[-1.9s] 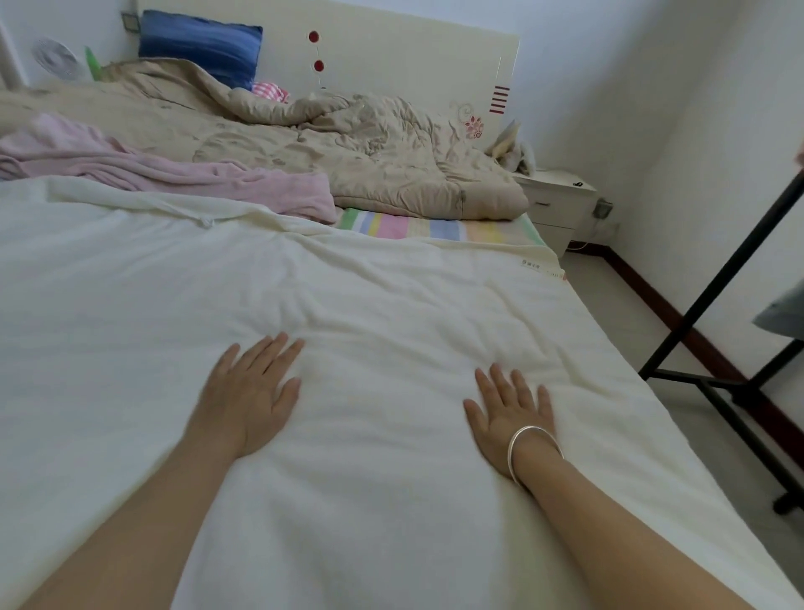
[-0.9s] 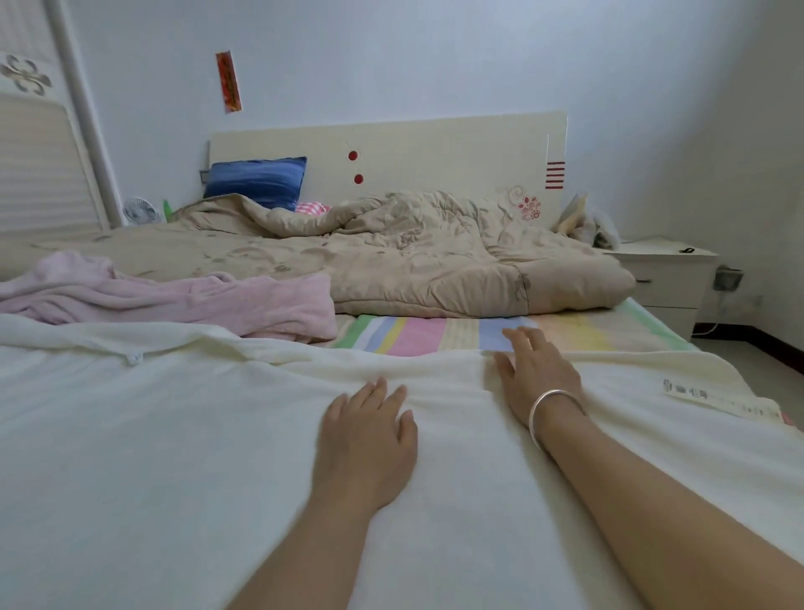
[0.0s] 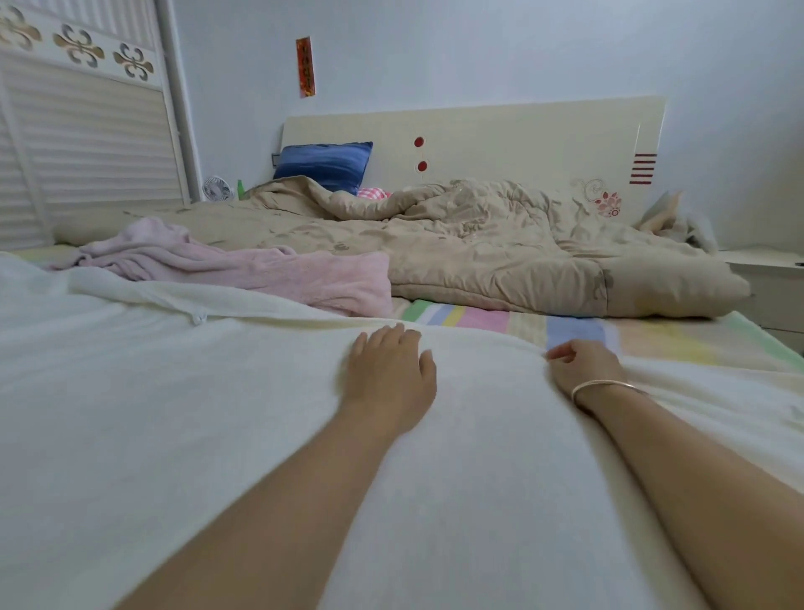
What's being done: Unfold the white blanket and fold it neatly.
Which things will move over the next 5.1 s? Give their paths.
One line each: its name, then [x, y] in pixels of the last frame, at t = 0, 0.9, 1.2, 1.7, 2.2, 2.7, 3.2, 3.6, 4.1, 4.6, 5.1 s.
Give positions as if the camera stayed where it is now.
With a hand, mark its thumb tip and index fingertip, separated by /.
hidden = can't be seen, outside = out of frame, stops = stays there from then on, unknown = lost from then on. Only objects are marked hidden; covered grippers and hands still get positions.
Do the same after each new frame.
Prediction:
white blanket: [327, 453] [412, 473] [408, 474] [416, 463] [429, 460] [415, 457] [407, 454] [377, 489] outside outside outside
left hand: [424, 346]/[415, 335] [381, 335]/[350, 307] [374, 341]/[349, 341] [621, 463]/[577, 407] [638, 474]/[574, 399] [636, 474]/[573, 400] [616, 468]/[572, 400] [563, 403]/[538, 377] outside/[117, 560] outside outside
right hand: [559, 363]/[548, 355] [531, 361]/[529, 362] [510, 370]/[521, 356] [689, 432]/[675, 404] outside outside [751, 389]/[764, 386] [620, 422]/[615, 390] outside unknown

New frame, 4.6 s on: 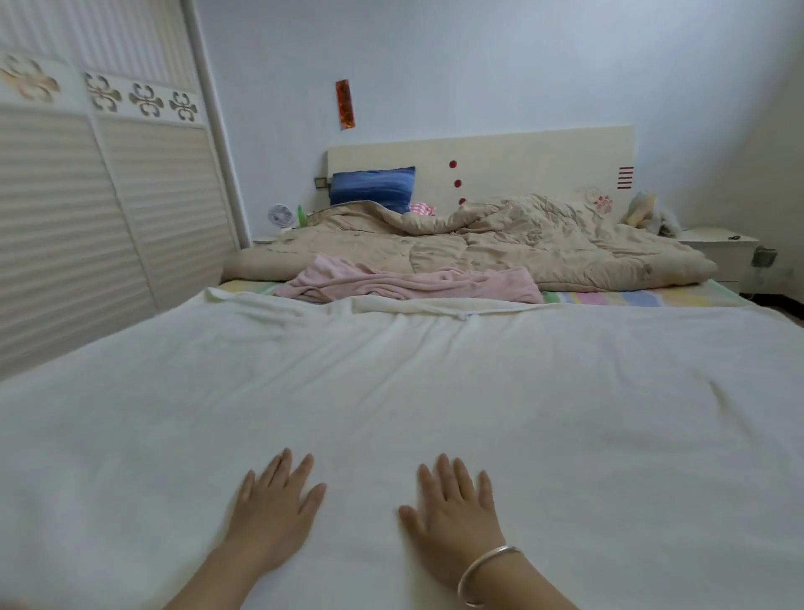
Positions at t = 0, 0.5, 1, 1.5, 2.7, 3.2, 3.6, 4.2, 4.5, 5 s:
white blanket: [402, 421] [339, 417] [229, 412] [198, 407] [625, 475] [750, 501] [801, 513] outside [803, 475] outside
left hand: [320, 478]/[309, 445] [173, 498]/[165, 468] [37, 471]/outside outside [784, 539]/outside outside outside outside outside outside
right hand: [405, 505]/[422, 458] [288, 495]/[309, 452] [93, 496]/[131, 453] [41, 505]/[105, 456] outside outside outside outside outside outside

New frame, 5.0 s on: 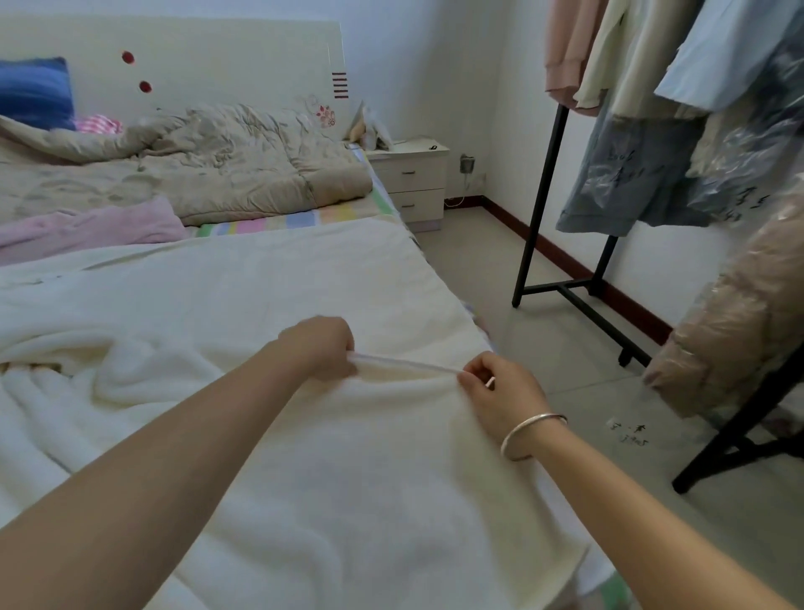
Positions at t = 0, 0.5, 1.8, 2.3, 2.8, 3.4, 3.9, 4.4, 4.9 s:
white blanket: [214, 371] [273, 355] [299, 437] [284, 450] [222, 468] [157, 495] [109, 511] [110, 480] [119, 472]
left hand: [347, 365]/[341, 367] [444, 311]/[451, 281] [554, 590]/[535, 593] [562, 596]/outside outside outside outside outside outside
right hand: [460, 371]/[465, 380] [511, 373]/[515, 381] [572, 467]/[585, 494] [583, 480]/[586, 450] outside/[264, 555] outside outside outside outside

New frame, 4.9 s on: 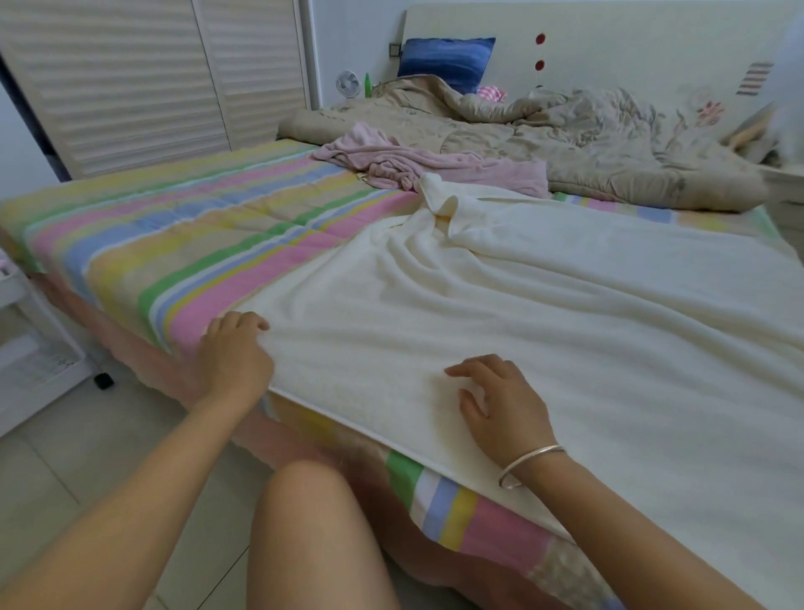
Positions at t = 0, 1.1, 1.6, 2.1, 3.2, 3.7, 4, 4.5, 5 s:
white blanket: [565, 333] [586, 311] [581, 310] [588, 284] [580, 260] [585, 253] [601, 266] [621, 260] [628, 277]
left hand: [245, 350]/[264, 328] [661, 308]/[674, 300] [618, 281]/[630, 270] [616, 316]/[616, 310] [661, 257]/[644, 233] [647, 231]/[639, 242] [617, 234]/[621, 238] [630, 192]/[634, 195] [633, 227]/[629, 227]
right hand: [460, 389]/[447, 369] [779, 353]/[785, 334] [695, 296]/[696, 311] [665, 305]/[646, 287] [769, 209]/[757, 217] [755, 255]/[751, 265] [740, 232]/[732, 253] [765, 248]/[759, 258] [759, 250]/[777, 263]

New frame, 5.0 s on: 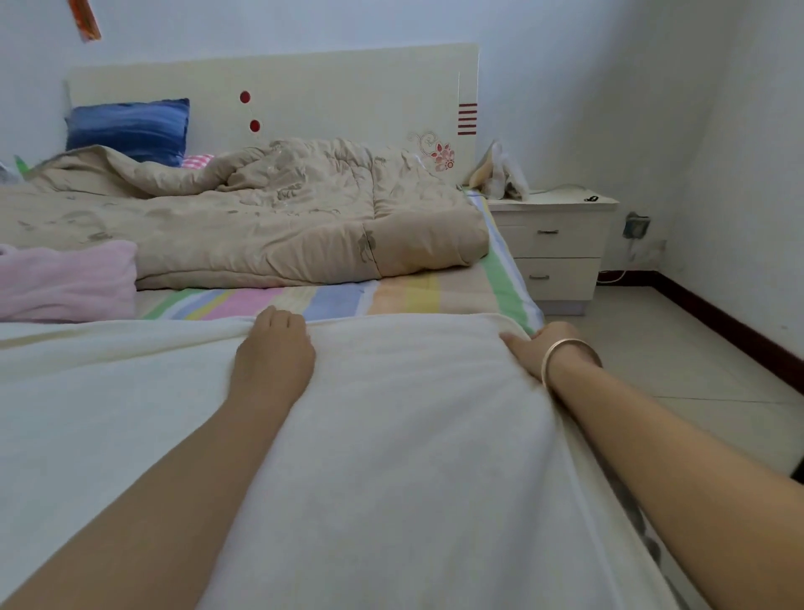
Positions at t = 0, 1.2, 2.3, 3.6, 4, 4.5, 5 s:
right hand: [501, 329]/[536, 340] outside unknown

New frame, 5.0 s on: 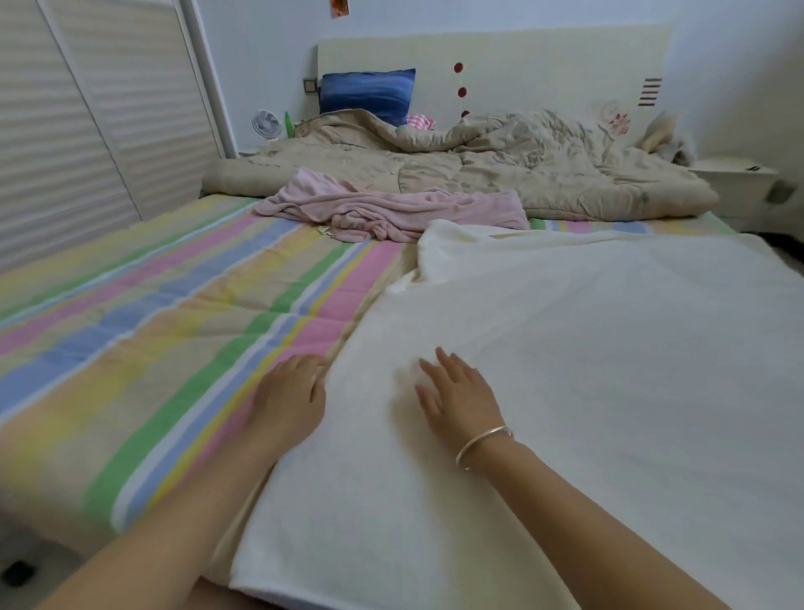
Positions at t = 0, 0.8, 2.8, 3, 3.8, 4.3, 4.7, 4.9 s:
white blanket: [565, 365] [554, 309] hidden [468, 272] [467, 279] [466, 283] [482, 283] [488, 291]
left hand: [317, 379]/[322, 366] [400, 286]/[409, 280] unknown
right hand: [416, 380]/[421, 356] [438, 289]/[439, 283] unknown

